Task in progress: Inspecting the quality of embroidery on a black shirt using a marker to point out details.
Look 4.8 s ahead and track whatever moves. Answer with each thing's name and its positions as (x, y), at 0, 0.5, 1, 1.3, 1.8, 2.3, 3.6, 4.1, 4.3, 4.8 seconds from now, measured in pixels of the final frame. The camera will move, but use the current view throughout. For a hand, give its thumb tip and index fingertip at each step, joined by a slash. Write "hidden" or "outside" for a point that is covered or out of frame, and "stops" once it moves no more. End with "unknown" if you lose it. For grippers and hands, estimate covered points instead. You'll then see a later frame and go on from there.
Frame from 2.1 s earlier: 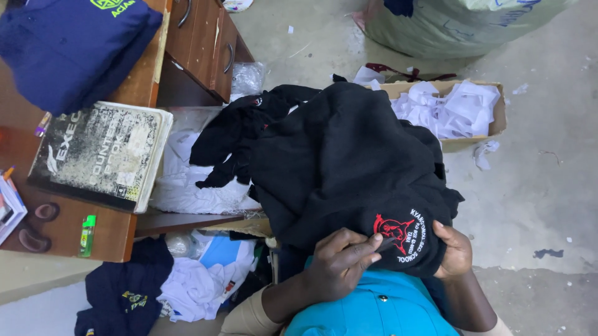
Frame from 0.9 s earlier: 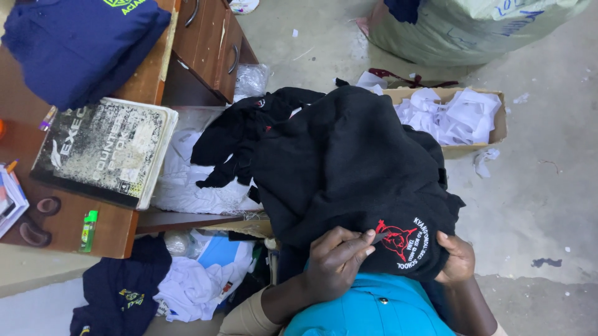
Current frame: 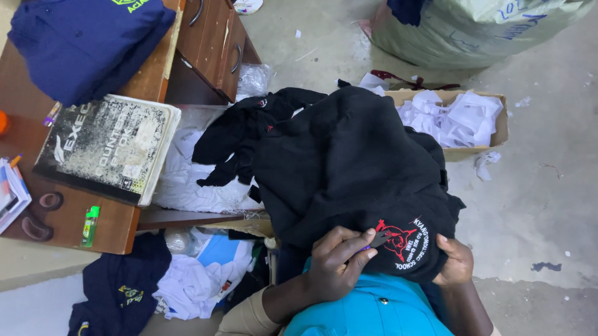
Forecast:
purple thread snips: (375, 242) (377, 238) (370, 237) (375, 235) (376, 247) (383, 251) (371, 222) (372, 225) (373, 227) (383, 234)
left hand: (374, 250)/(373, 233) (374, 244)/(376, 230) (371, 243)/(369, 227) (373, 242)/(371, 230) (373, 256)/(378, 238) (378, 256)/(386, 238) (371, 241)/(387, 230) (374, 238)/(390, 228) (374, 236)/(391, 226) (377, 242)/(393, 233)
right hand: (438, 239)/(416, 221) (441, 239)/(416, 223) (442, 251)/(418, 223) (446, 252)/(423, 219) (443, 238)/(421, 219) (441, 242)/(423, 216) stops

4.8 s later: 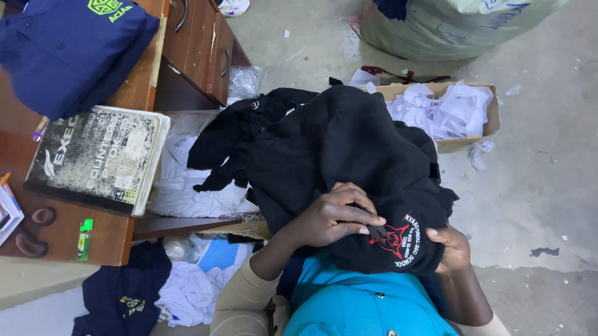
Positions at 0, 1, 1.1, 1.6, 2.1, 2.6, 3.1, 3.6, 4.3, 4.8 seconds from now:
black shirt with red and white school embroidery: (348, 168) (351, 172) (351, 174) (388, 189) (457, 183) (399, 155) (393, 146) (387, 130) (451, 145) (451, 145)
black shirt with red and white school embroidery: (239, 143) (239, 143) (239, 143) (239, 143) (239, 143) (239, 143) (315, 83) outside (428, 88) (380, 71)
purple thread snips: (372, 227) (376, 218) (371, 218) (327, 174) (371, 97) (336, 160) (323, 132) (299, 80) (355, 183) (358, 187)
left hand: (366, 235)/(381, 225) (378, 228)/(390, 225) (384, 229)/(394, 224) (325, 178)/(329, 162) (382, 105)/(373, 88) (340, 154)/(340, 157) (330, 127)/(331, 127) (313, 67)/(323, 66) (378, 190)/(379, 182) (370, 193)/(373, 170)
right hand: (430, 235)/(407, 210) (431, 232)/(410, 207) (430, 234)/(414, 208) (458, 240)/(456, 230) (559, 127)/(569, 132) (441, 177)/(437, 149) (440, 176)/(441, 154) (419, 121)/(408, 117) (459, 224)/(462, 198) (413, 180)/(421, 172)

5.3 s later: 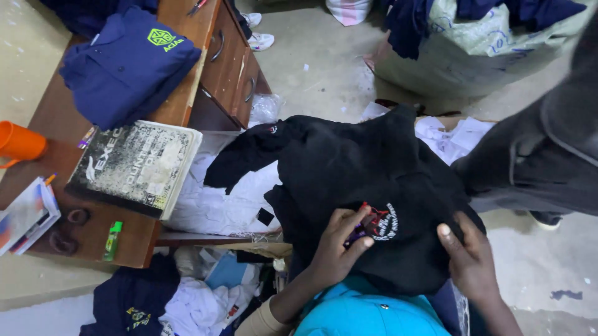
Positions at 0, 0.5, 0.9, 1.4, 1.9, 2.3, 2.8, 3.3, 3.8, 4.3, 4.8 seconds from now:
black shirt with red and white school embroidery: (360, 191) (364, 187) (372, 185) (369, 187) (367, 185) (367, 185) (364, 185) (366, 186) stops
purple thread snips: (358, 233) (361, 235) (369, 231) (371, 232) (372, 234) (372, 234) (372, 233) (375, 235) (371, 229) stops
left hand: (370, 243)/(371, 210) (374, 243)/(373, 221) (372, 241)/(373, 222) (370, 238)/(378, 221) (373, 240)/(378, 222) (371, 241)/(376, 223) (372, 240)/(376, 222) (374, 240)/(379, 227) (376, 233)/(380, 219) stops
right hand: (444, 229)/(445, 219) (404, 229)/(397, 222) (404, 236)/(404, 219) (406, 228)/(410, 212) (408, 229)/(409, 216) (411, 234)/(403, 215) (411, 233)/(406, 217) (410, 229)/(408, 216) (405, 233)/(405, 220) (404, 238)/(395, 220) (403, 239)/(394, 217)

